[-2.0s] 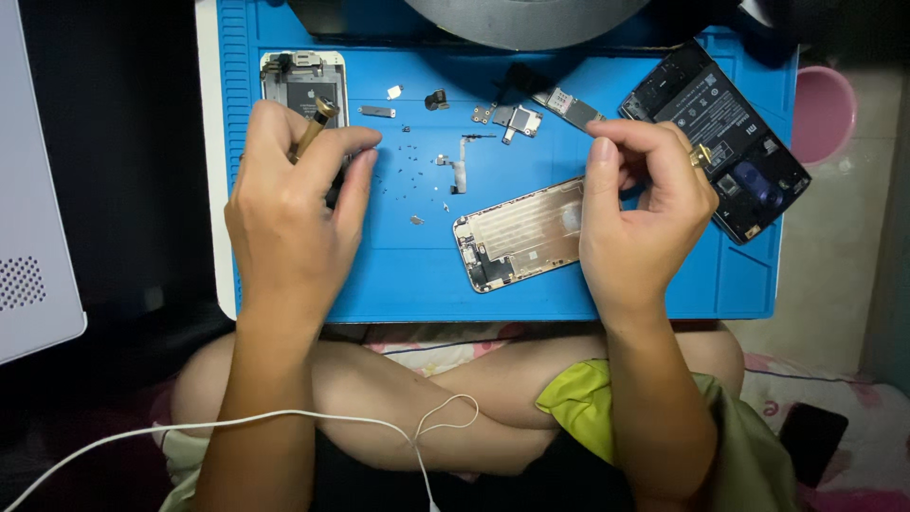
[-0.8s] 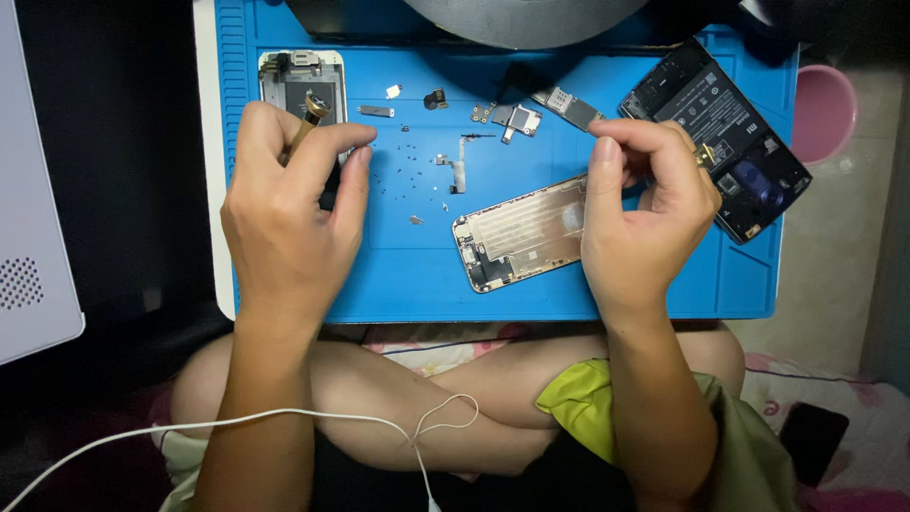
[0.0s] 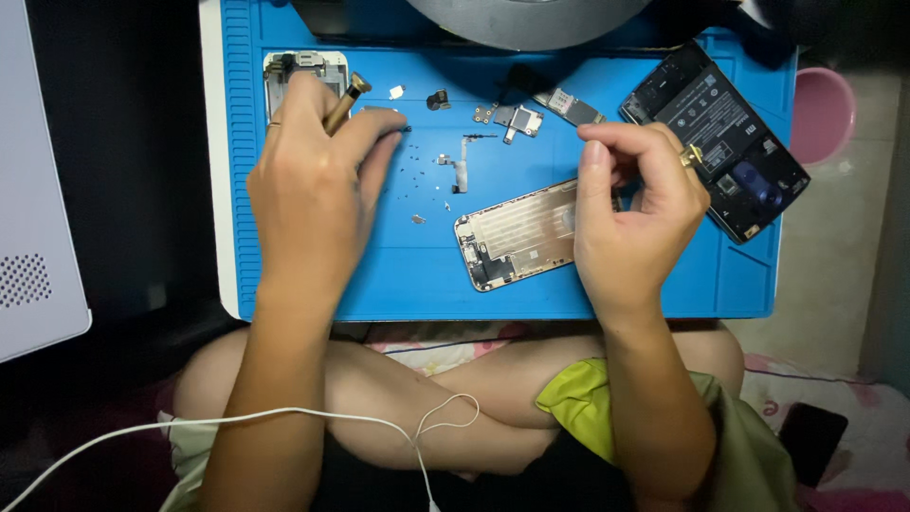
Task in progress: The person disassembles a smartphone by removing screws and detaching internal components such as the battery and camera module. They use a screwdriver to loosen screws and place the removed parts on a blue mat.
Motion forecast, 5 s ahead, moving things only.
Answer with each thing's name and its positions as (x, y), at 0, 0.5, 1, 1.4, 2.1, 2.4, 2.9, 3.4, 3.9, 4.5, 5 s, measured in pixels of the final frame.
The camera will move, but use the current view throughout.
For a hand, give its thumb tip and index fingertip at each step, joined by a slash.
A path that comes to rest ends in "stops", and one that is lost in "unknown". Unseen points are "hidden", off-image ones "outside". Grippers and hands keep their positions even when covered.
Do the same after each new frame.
gold precision screwdriver: (337, 114) (356, 109) (347, 118) (403, 170) (430, 183) (430, 184) (426, 193) (419, 175) (423, 175) (419, 172) (430, 182)
tiny black phone part: (408, 128) (412, 129) (446, 174) (480, 219) (484, 246) (484, 247) (480, 247) (472, 231) (473, 226) (471, 225) hidden
left hand: (392, 124)/(391, 122) (406, 126)/(392, 128) (418, 160)/(414, 163) (474, 216)/(470, 213) (482, 250)/(476, 240) (483, 247)/(475, 242) (474, 243)/(474, 230) (463, 226)/(463, 230) (469, 225)/(463, 228) (463, 221)/(466, 227) (458, 225)/(458, 225)
right hand: (601, 142)/(581, 136) (587, 146)/(567, 141) (512, 185)/(512, 185) (483, 222)/(480, 227) (482, 239)/(481, 255) (486, 239)/(474, 245) (480, 234)/(479, 247) (465, 241)/(481, 229) (472, 225)/(480, 233) (475, 219)/(480, 235) (492, 222)/(499, 217)

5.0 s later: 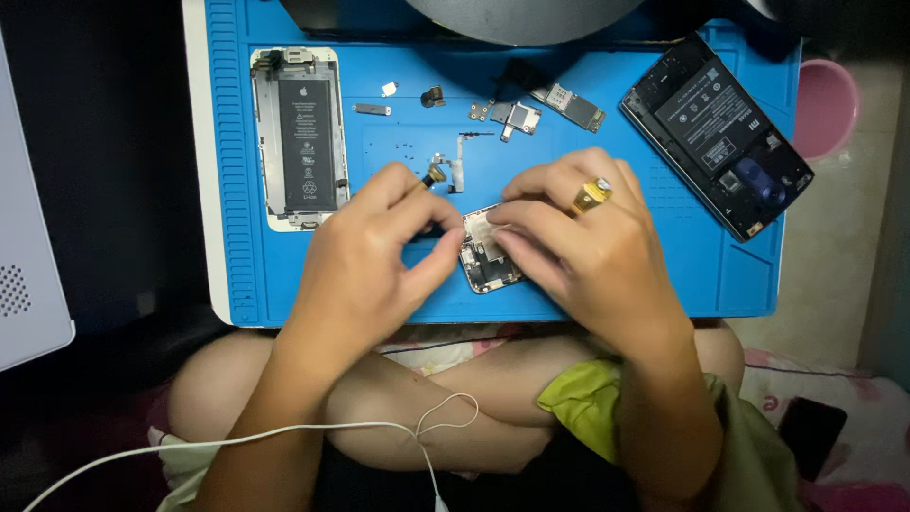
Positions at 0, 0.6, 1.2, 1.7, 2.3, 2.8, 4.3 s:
gold precision screwdriver: (425, 183) (430, 215) (435, 200) (367, 161) (374, 164) (367, 213) hidden
left hand: (454, 227)/(455, 228) (461, 240)/(436, 244) (450, 238)/(434, 243) (370, 190)/(414, 180) (373, 190)/(419, 184) (408, 205)/(379, 150) (448, 215)/(435, 177)
right hand: (489, 224)/(496, 219) (481, 234)/(486, 225) (489, 233)/(488, 227) (481, 286)/(474, 241) (478, 282)/(473, 248) (481, 284)/(474, 247) (485, 280)/(473, 249)

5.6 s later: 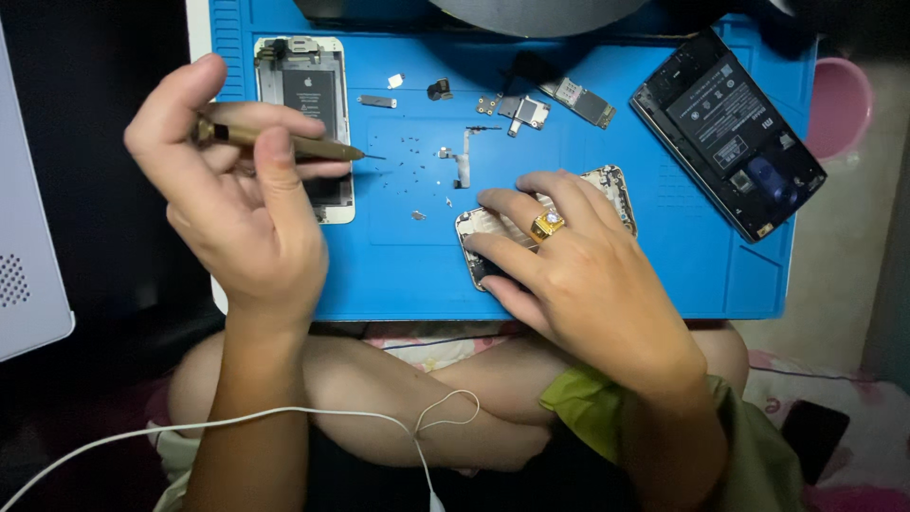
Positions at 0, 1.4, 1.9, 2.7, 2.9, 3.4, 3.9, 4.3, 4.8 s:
gold precision screwdriver: (284, 144) (382, 175) (388, 178) (389, 184) (389, 183) (397, 188) (416, 223) (431, 220) hidden
left hand: (262, 124)/(206, 69) (373, 161)/(342, 105) (379, 163)/(353, 104) (387, 168)/(355, 119) (386, 169)/(354, 121) (396, 176)/(363, 134) (448, 233)/(415, 193) (457, 231)/(425, 197) (463, 233)/(439, 204)
right hand: (482, 276)/(475, 244) (467, 216)/(483, 199) (471, 207)/(488, 217) (462, 215)/(479, 222) (458, 221)/(482, 224) (456, 225)/(482, 215) (490, 269)/(486, 248) (484, 272)/(487, 245) (481, 271)/(487, 241)

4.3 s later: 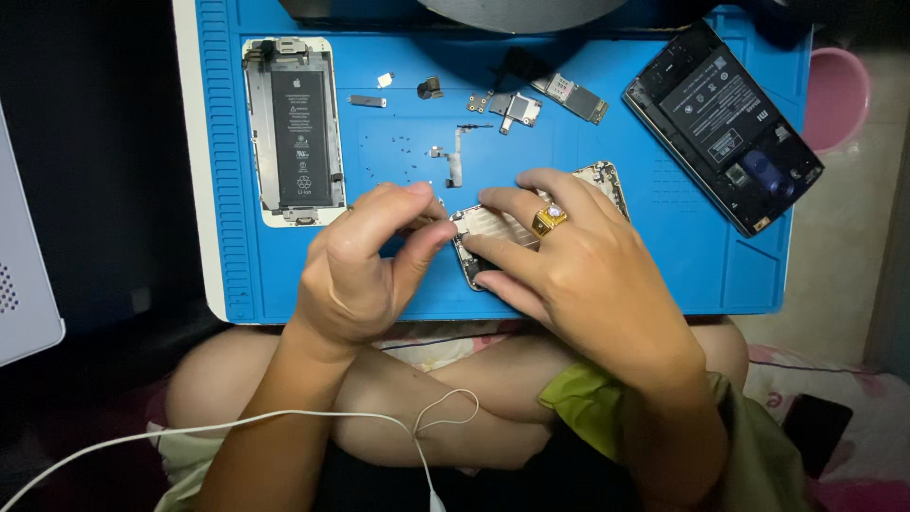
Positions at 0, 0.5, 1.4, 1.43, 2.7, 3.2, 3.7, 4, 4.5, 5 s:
gold precision screwdriver: (421, 220) hidden hidden hidden hidden hidden hidden hidden (350, 163) (269, 117)
left hand: (449, 231)/(414, 197) (455, 233)/(429, 204) (470, 239)/(459, 213) (470, 240)/(457, 217) (486, 237)/(483, 213) (464, 232)/(491, 215) (465, 233)/(486, 206) (464, 233)/(498, 218) (393, 189)/(299, 106) (292, 125)/(174, 57)
right hand: (477, 272)/(480, 245) (475, 271)/(480, 240) (479, 275)/(483, 244) (479, 274)/(483, 245) (483, 267)/(484, 245) (480, 271)/(477, 240) (481, 269)/(476, 239) (482, 269)/(482, 241) (479, 266)/(485, 248) (543, 179)/(535, 186)

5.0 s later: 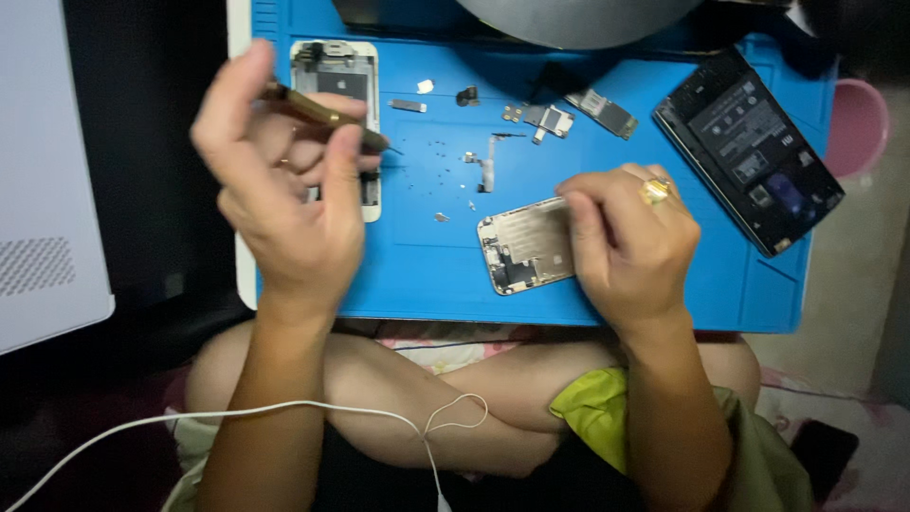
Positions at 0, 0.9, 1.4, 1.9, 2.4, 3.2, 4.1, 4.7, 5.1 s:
gold precision screwdriver: (324, 118) (397, 142) (416, 161) (432, 169) (435, 173) (461, 189) hidden hidden hidden
left hand: (342, 127)/(247, 58) (413, 155)/(364, 86) (429, 173)/(357, 91) (444, 186)/(378, 102) (447, 193)/(382, 110) (479, 215)/(439, 157) (499, 221)/(500, 194) (509, 224)/(532, 207) (523, 235)/(541, 204)
right hand: (577, 191)/(566, 198) (564, 189)/(546, 191) (497, 212)/(505, 202) (493, 217)/(504, 223) (490, 219)/(504, 226) (554, 196)/(528, 192) (539, 195)/(523, 193) (529, 191)/(518, 193) (531, 192)/(516, 195)

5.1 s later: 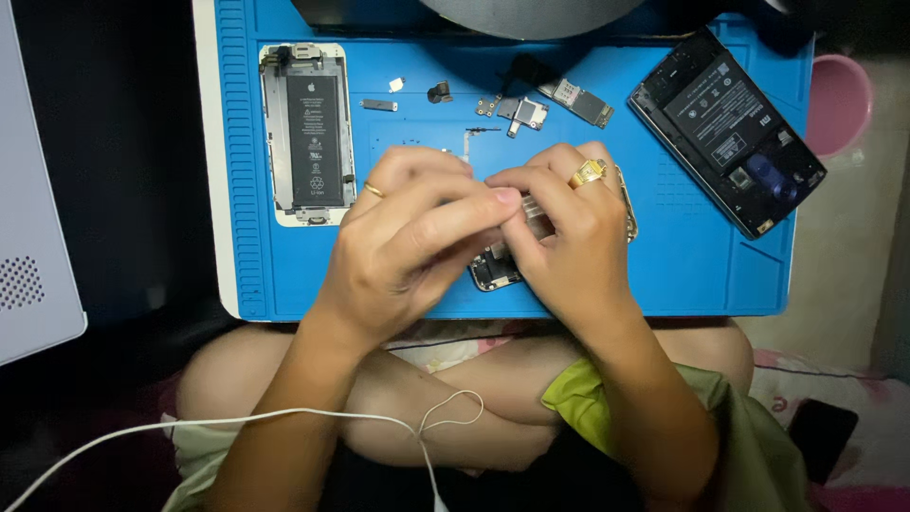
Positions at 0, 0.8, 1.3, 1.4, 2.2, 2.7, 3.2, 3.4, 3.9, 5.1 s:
gold precision screwdriver: hidden hidden (360, 142) (362, 141) (290, 133) (305, 128) (331, 137) (337, 140) (342, 140) (390, 170)
left hand: (493, 229)/(508, 197) (483, 217)/(513, 182) (397, 169)/(354, 114) (392, 162)/(363, 127) (335, 130)/(292, 120) (339, 126)/(300, 113) (366, 134)/(328, 125) (369, 139)/(332, 130) (372, 139)/(335, 130) (409, 164)/(373, 155)
right hand: (505, 185)/(491, 188) (517, 188)/(517, 199) (513, 188)/(493, 185) (515, 188)/(492, 185) (513, 187)/(493, 184) (514, 186)/(493, 185) (514, 186)/(493, 185) (514, 186)/(493, 185) (514, 186)/(493, 185) (457, 225)/(474, 209)

